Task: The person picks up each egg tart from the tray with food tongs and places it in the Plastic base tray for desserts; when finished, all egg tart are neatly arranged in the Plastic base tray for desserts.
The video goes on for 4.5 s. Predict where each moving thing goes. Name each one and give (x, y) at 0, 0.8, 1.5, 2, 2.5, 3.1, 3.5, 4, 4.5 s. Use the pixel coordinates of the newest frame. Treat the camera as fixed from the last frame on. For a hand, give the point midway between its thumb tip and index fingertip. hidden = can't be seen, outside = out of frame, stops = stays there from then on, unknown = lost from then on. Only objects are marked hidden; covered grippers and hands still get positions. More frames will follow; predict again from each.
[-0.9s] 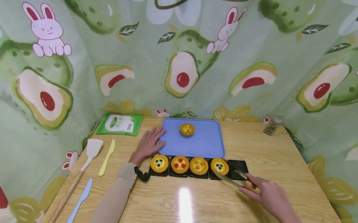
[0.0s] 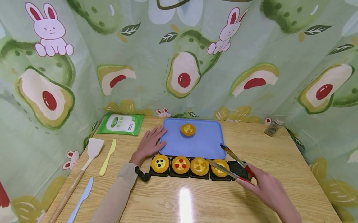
metal food tongs with red handles: (233, 167) (222, 151) (209, 141) (202, 138) (201, 137) (201, 137) (201, 137) (205, 139) (210, 141)
right hand: (239, 174) (228, 160) (216, 151) (210, 145) (208, 144) (207, 144) (208, 144) (212, 146) (216, 150)

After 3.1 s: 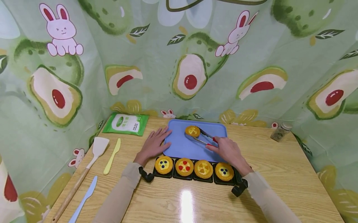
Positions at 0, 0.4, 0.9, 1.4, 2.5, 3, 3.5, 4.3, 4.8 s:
metal food tongs with red handles: (205, 139) (206, 139) (209, 141) (215, 144) (232, 159) (249, 170) (266, 181) (265, 192) (265, 190)
egg tart with yellow fruit pieces: (193, 132) (193, 132) (195, 132) (199, 133) (215, 145) (232, 152) (248, 161) (249, 174) (247, 174)
right hand: (212, 147) (213, 147) (217, 149) (221, 153) (237, 168) (252, 176) (267, 189) (269, 201) (267, 200)

